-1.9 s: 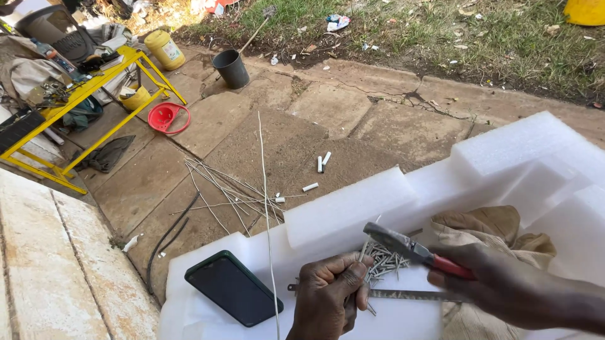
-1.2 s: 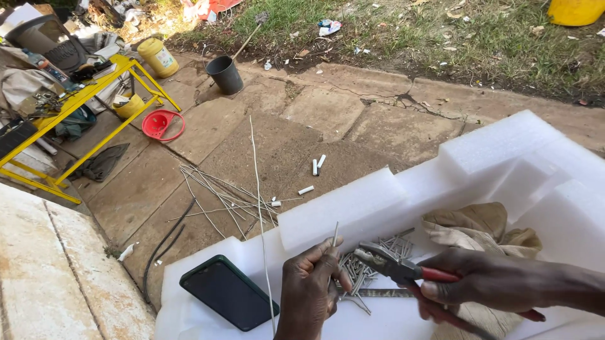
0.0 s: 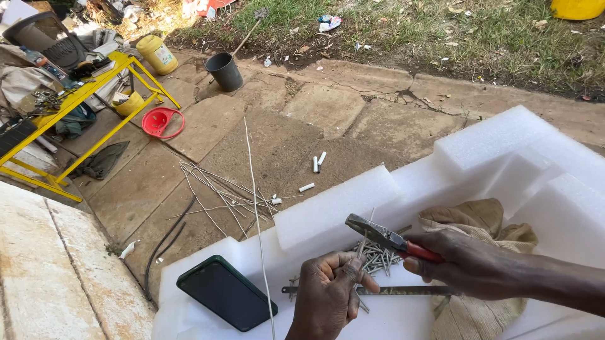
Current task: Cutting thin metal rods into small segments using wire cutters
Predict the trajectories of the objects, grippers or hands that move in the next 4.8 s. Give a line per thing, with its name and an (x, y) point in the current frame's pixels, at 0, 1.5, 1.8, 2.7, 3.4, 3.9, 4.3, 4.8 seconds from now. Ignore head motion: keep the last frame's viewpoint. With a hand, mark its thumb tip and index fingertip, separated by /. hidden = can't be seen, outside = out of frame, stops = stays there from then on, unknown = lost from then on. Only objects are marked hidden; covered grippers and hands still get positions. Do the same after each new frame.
red-handled cutting pliers: (395, 243) (398, 272) (393, 260) (413, 256) (403, 238) (405, 262) (402, 267) (395, 254)
thin metal rod: (360, 251) (362, 273) (359, 267) (354, 258) (353, 253) (336, 254) (340, 258) (349, 257)
left hand: (361, 257)/(372, 266) (354, 243)/(379, 266) (362, 246)/(374, 268) (350, 262)/(364, 267) (351, 257)/(367, 264) (337, 249)/(355, 248) (339, 262)/(345, 233) (355, 256)/(365, 250)
right hand: (403, 262)/(421, 270) (398, 289)/(415, 289) (404, 279)/(410, 280) (421, 270)/(410, 283) (416, 253)/(408, 238) (416, 284)/(429, 291) (407, 285)/(427, 294) (400, 273)/(419, 278)

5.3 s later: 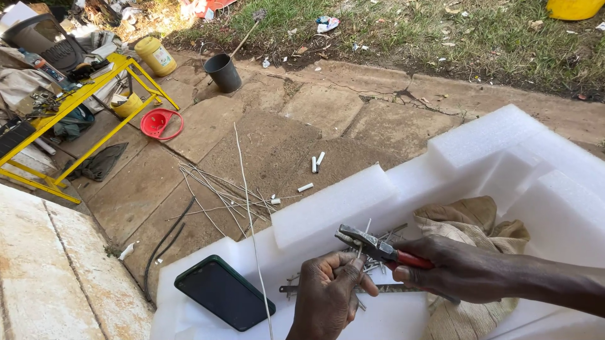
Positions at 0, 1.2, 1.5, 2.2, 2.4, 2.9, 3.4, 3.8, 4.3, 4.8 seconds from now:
red-handled cutting pliers: (389, 253) (393, 267) (391, 259) (406, 252) (411, 265) (398, 236) (403, 258) (398, 261) (398, 265) (396, 242)
thin metal rod: (358, 255) (356, 273) (351, 259) (349, 252) (350, 259) (345, 249) (344, 251) (326, 258) (338, 257) (351, 252)
left hand: (360, 256)/(369, 282) (352, 240)/(371, 270) (351, 260)/(365, 271) (350, 256)/(359, 283) (348, 262)/(365, 264) (345, 252)/(360, 253) (345, 253)/(359, 259) (326, 252)/(342, 243) (343, 254)/(345, 228) (352, 256)/(362, 255)
right hand: (392, 273)/(384, 278) (401, 285)/(413, 282) (397, 277)/(413, 277) (404, 271)/(431, 292) (429, 275)/(410, 300) (417, 247)/(405, 237) (405, 275)/(403, 288) (402, 277)/(420, 277) (399, 279)/(418, 289) (404, 261)/(414, 266)

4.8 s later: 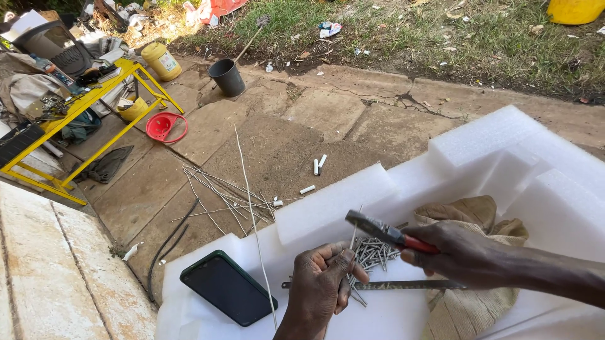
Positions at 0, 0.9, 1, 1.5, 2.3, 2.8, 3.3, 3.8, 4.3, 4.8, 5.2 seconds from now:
red-handled cutting pliers: (395, 237) (396, 257) (394, 256) (396, 266) (403, 240) (405, 239) (405, 245) (402, 244) (401, 237) (402, 236) (396, 255)
thin metal rod: (351, 246) (355, 271) (356, 272) (359, 267) (355, 250) (352, 247) (352, 246) (353, 251) (347, 246) (329, 250) (336, 256)
left hand: (352, 250)/(362, 250) (353, 236)/(366, 267) (345, 233)/(367, 259) (348, 237)/(372, 264) (357, 254)/(363, 262) (350, 253)/(362, 266) (349, 249)/(363, 251) (353, 253)/(357, 289) (345, 246)/(361, 256) (330, 245)/(345, 246) (336, 257)/(342, 233)
right hand: (402, 256)/(413, 261) (399, 275)/(404, 271) (399, 274)/(392, 268) (397, 279)/(413, 283) (408, 257)/(417, 261) (405, 259)/(425, 273) (410, 262)/(399, 264) (406, 265)/(410, 273) (409, 254)/(410, 253) (407, 255)/(431, 257) (399, 271)/(412, 285)

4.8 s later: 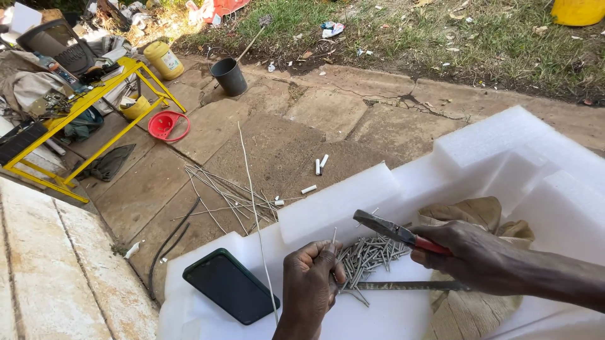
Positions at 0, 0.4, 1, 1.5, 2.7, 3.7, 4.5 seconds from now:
red-handled cutting pliers: (406, 236) (400, 254) (400, 235) (396, 253) (401, 266) (408, 237) (405, 251)
thin metal rod: (333, 249) (340, 256) (352, 249) (354, 250) (364, 270) (352, 249) (348, 246)
left hand: (333, 244)/(349, 246) (340, 256)/(346, 233) (353, 252)/(366, 251) (356, 251)/(364, 269) (353, 235)/(378, 270) (354, 253)/(363, 274) (347, 250)/(359, 257)
right hand: (411, 255)/(435, 257) (404, 271)/(416, 286) (405, 254)/(429, 260) (399, 272)/(426, 273) (411, 285)/(425, 283) (414, 257)/(435, 258) (412, 266)/(405, 273)

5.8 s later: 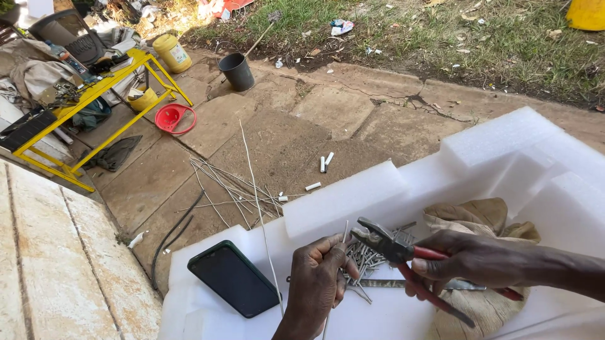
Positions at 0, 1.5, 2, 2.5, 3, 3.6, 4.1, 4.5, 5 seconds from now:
red-handled cutting pliers: (405, 254) (400, 251) (400, 254) (404, 263) (398, 247) (410, 236) (412, 244) (411, 246) (409, 235)
thin metal rod: (341, 249) (367, 251) (364, 260) (366, 266) (365, 248) (355, 244) (353, 244) (359, 247) (336, 248)
left hand: (344, 245)/(358, 237) (368, 250)/(374, 269) (364, 241)/(369, 267) (359, 234)/(379, 266) (366, 253)/(377, 270) (355, 251)/(364, 267) (353, 248)/(363, 270) (358, 252)/(365, 283) (338, 246)/(351, 247)
right hand: (410, 266)/(408, 290) (402, 265)/(403, 268) (405, 269)/(404, 267) (416, 282)/(425, 284) (404, 263)/(422, 268) (415, 255)/(435, 255) (420, 262)/(404, 265) (413, 263)/(405, 270) (413, 253)/(426, 255)

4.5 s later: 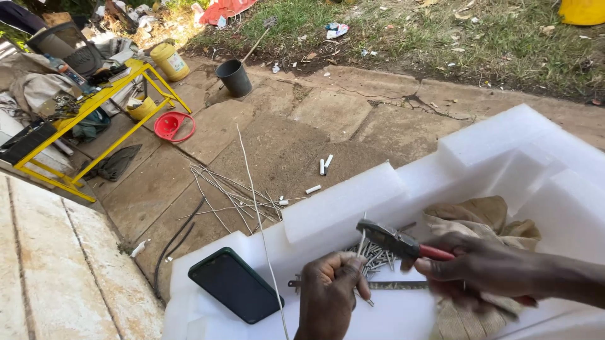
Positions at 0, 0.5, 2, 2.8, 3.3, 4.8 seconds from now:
red-handled cutting pliers: (412, 247) (409, 236) (375, 254) (380, 257) (391, 263) (389, 240)
thin metal rod: (360, 249) (337, 251) (345, 266) (342, 278) (350, 282) (337, 250)
left hand: (359, 255)/(367, 286) (339, 250)/(352, 250) (351, 256)/(359, 274) (343, 238)/(363, 266) (347, 242)/(373, 266) (340, 254)/(352, 259)
right hand: (415, 264)/(406, 271) (414, 254)/(427, 256) (383, 270)/(399, 270) (392, 279)/(411, 272) (396, 283)/(409, 280) (400, 257)/(420, 253)

